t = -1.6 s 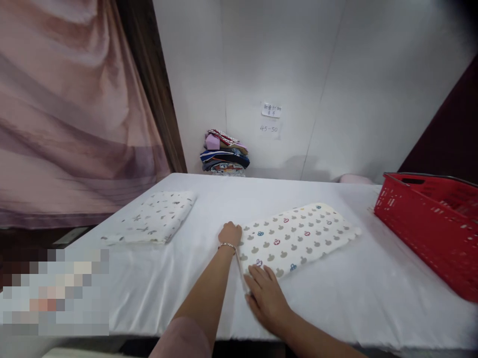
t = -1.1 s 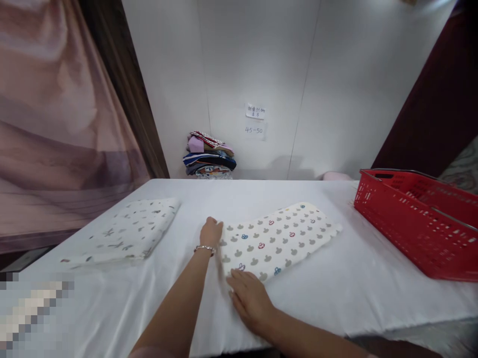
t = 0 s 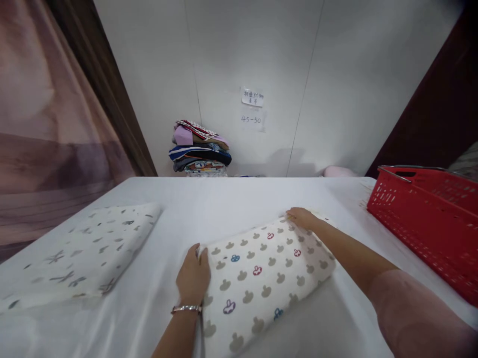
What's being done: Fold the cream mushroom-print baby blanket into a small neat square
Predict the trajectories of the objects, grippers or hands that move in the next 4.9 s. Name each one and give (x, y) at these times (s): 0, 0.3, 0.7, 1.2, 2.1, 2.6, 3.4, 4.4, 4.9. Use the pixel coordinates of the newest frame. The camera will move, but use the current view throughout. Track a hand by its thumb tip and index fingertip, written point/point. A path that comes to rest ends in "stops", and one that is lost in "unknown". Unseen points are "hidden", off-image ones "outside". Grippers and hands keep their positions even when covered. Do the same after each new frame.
cream mushroom-print baby blanket: (270, 266) (271, 266) (271, 268) (271, 267) (275, 264) (259, 282) (304, 273) (307, 251) (300, 253)
left hand: (204, 249)/(199, 245) (204, 250)/(199, 245) (205, 250)/(200, 246) (204, 250)/(199, 245) (214, 269)/(198, 261) (172, 280)/(164, 277) (295, 230)/(290, 234) (316, 281)/(307, 263) (318, 291)/(310, 272)
right hand: (291, 218)/(285, 215) (290, 217)/(287, 218) (289, 215)/(287, 217) (288, 216)/(285, 211) (265, 250)/(264, 236) (246, 266)/(245, 247) (290, 236)/(274, 232) (320, 236)/(316, 232) (321, 238)/(320, 234)

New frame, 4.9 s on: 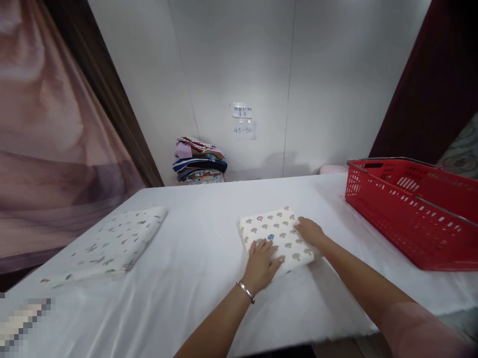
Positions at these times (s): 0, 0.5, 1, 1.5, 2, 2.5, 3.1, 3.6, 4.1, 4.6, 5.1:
cream mushroom-print baby blanket: (276, 238) (273, 236) (270, 235) (269, 236) (253, 238) (250, 238) (251, 240) (251, 239) (252, 237) (238, 239) (237, 237)
left hand: (281, 260)/(280, 249) (246, 259)/(251, 243) (238, 255)/(240, 243) (231, 251)/(236, 242) (221, 239)/(222, 235) (259, 269)/(258, 265) (260, 267)/(259, 270) (267, 281)/(265, 269) (254, 277)/(262, 268) (217, 261)/(225, 251) (244, 279)/(250, 263)
right hand: (297, 225)/(298, 223) (296, 233)/(301, 231) (278, 268)/(273, 247) (290, 272)/(277, 255) (240, 283)/(231, 264) (288, 239)/(280, 241) (293, 245)/(284, 244) (293, 247)/(283, 243) (280, 239)/(282, 228) (283, 240)/(280, 236) (273, 221)/(270, 208)

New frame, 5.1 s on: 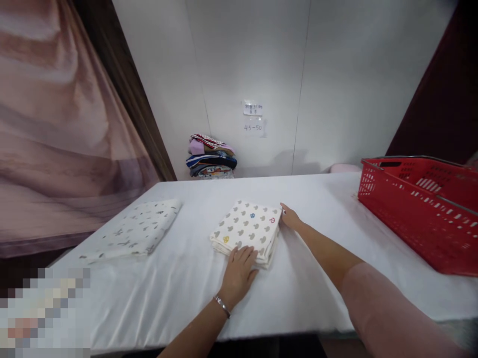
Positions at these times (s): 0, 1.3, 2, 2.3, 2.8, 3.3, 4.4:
left hand: (254, 268)/(260, 253) (236, 260)/(239, 255) (237, 254)/(239, 249) (264, 248)/(266, 238) (272, 229)/(269, 231) stops
right hand: (283, 217)/(280, 204) (282, 235)/(274, 230) (287, 233)/(279, 227) (287, 232)/(278, 226) (290, 234)/(286, 231) (286, 235)/(280, 227) (284, 231)/(281, 229)

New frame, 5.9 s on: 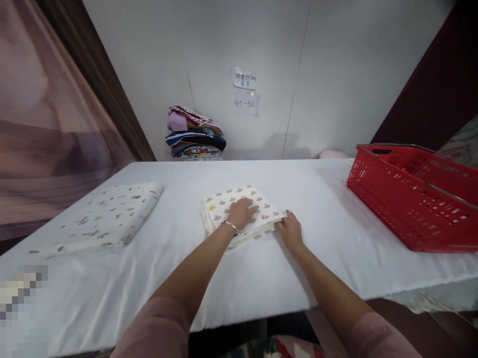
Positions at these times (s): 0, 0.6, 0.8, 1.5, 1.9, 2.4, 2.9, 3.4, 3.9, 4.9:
left hand: (258, 208)/(254, 203) (257, 202)/(253, 195) (256, 203)/(252, 195) (261, 238)/(265, 224) (252, 216)/(249, 210) (245, 216)/(242, 211) (245, 215)/(242, 210) (250, 206)/(245, 198) (247, 207)/(243, 199) (227, 244)/(233, 236)
right hand: (279, 221)/(277, 223) (277, 223)/(275, 223) (278, 228)/(277, 230) (277, 229)/(273, 226) (275, 227)/(272, 231) (275, 231)/(271, 233) (269, 236)/(269, 236) (265, 234)/(263, 234) (267, 239)/(266, 241) (285, 232)/(282, 224)

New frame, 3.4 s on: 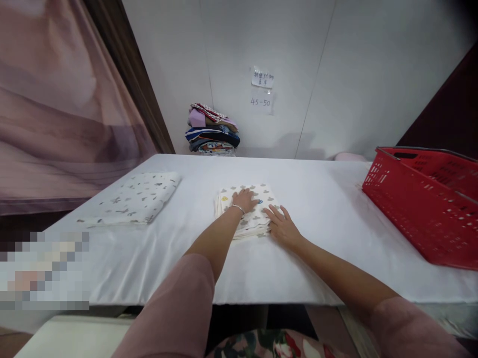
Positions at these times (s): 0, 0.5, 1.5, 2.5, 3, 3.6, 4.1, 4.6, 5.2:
left hand: (259, 200)/(255, 193) (257, 201)/(253, 193) (235, 232)/(241, 226) (232, 235)/(235, 227) (229, 237)/(233, 227) (218, 242)/(218, 231) (227, 228)/(222, 235) (218, 233)/(218, 240) (222, 215)/(218, 222)
right hand: (272, 228)/(270, 228) (273, 233)/(272, 234) (292, 228)/(289, 220) (289, 227)/(283, 219) stops

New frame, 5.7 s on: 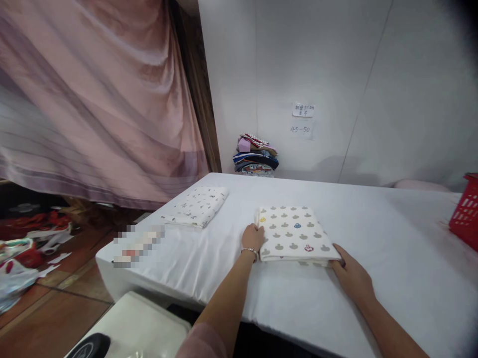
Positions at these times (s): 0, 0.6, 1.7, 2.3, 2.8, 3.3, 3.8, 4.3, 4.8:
cream mushroom-print baby blanket: (294, 234) (294, 234) (322, 242) (320, 242) (320, 242) (317, 245) (302, 232) stops
left hand: (262, 227)/(259, 232) (262, 226)/(260, 230) (279, 222)/(272, 225) (273, 226)/(272, 229) (277, 236)/(287, 236) (283, 225)/(282, 219) (271, 235)/(267, 229) (274, 243)/(273, 229) (267, 236)/(271, 233)
right hand: (334, 258)/(334, 245) (328, 242)/(334, 237) (317, 282)/(308, 265) (316, 283)/(306, 268) (311, 277)/(304, 267) (353, 267)/(356, 251) (331, 227)/(335, 219) (343, 262)/(344, 256) (333, 259)/(335, 247)

